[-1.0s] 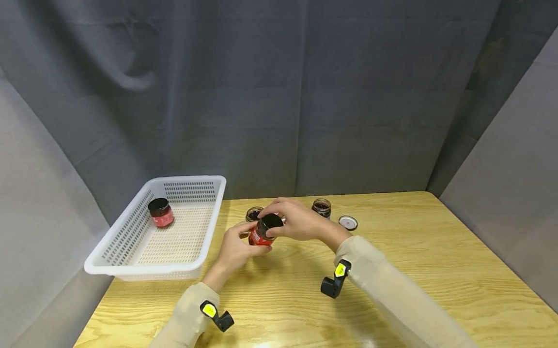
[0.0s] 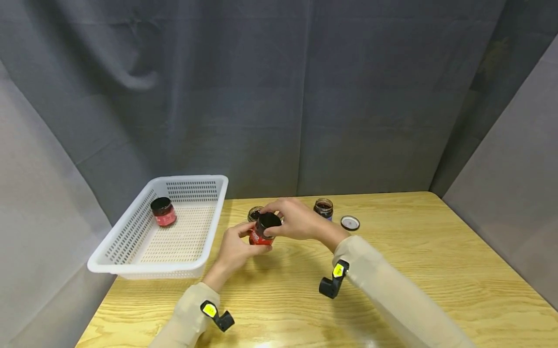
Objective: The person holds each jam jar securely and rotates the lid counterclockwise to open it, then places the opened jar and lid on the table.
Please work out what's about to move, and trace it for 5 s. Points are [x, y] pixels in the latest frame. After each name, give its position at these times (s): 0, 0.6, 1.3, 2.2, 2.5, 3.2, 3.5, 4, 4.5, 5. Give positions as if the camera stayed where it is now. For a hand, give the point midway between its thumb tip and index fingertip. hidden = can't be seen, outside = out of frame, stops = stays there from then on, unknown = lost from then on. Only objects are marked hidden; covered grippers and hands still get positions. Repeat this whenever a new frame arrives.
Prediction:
jam jar with orange-red label: [262, 235] [264, 237] [260, 233] [254, 239] [254, 244] [256, 246] stops
black lid with white inside: [269, 221] [272, 226] [271, 220] [284, 223] [287, 233] [293, 247] [294, 249] stops
left hand: [277, 234] [277, 234] [274, 235] [269, 241] [268, 246] [269, 248] stops
right hand: [271, 222] [274, 225] [276, 221] [288, 220] [290, 231] [296, 239] [298, 242] [298, 243] [296, 247] [297, 248]

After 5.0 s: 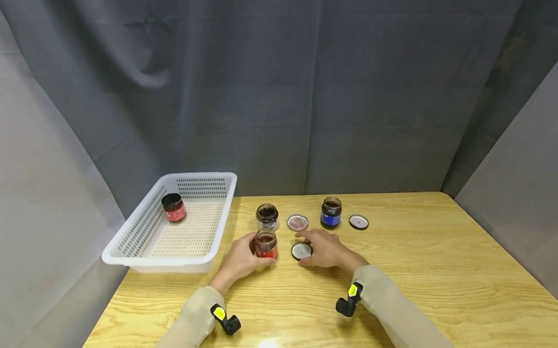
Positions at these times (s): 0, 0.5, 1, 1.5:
left hand: [279, 248] [277, 244] [260, 250] [180, 198]
right hand: [304, 247] [306, 241] [287, 205] [228, 223]

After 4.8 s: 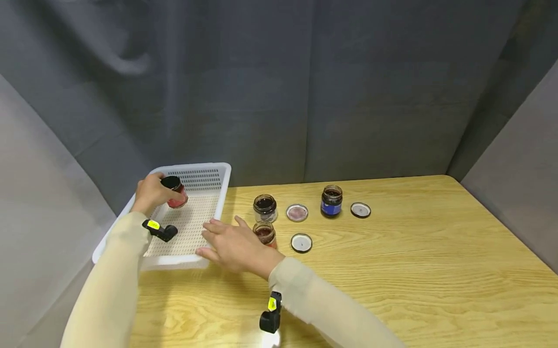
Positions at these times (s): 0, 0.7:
jam jar with pink-red label: [175, 195] [180, 183]
black lid with white inside: [171, 183] [174, 171]
left hand: [188, 189] [195, 177]

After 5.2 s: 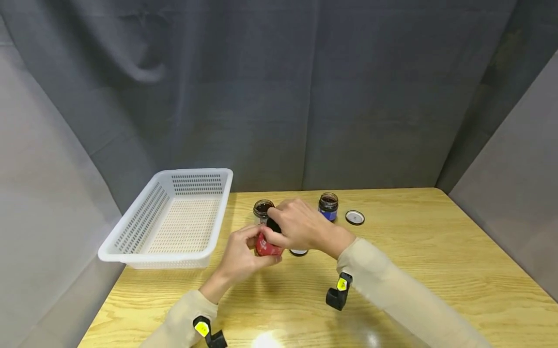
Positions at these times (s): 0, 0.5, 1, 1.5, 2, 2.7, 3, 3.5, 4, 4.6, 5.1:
right hand: [281, 227] [281, 229] [269, 232] [275, 228] [278, 230] [270, 229] [273, 227] [271, 229] [273, 226] [269, 221] [275, 225]

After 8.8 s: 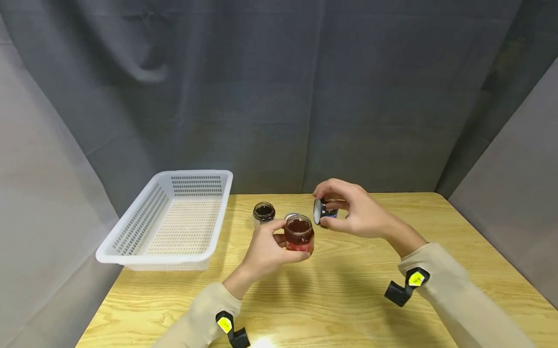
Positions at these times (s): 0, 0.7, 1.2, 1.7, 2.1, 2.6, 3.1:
jam jar with pink-red label: [299, 237] [330, 241] [334, 241] [336, 242] stops
black lid with white inside: [318, 212] [366, 218] [364, 238] [368, 248] stops
left hand: [313, 239] [342, 242] [345, 242] stops
right hand: [326, 210] [378, 222] [375, 245] [377, 253] stops

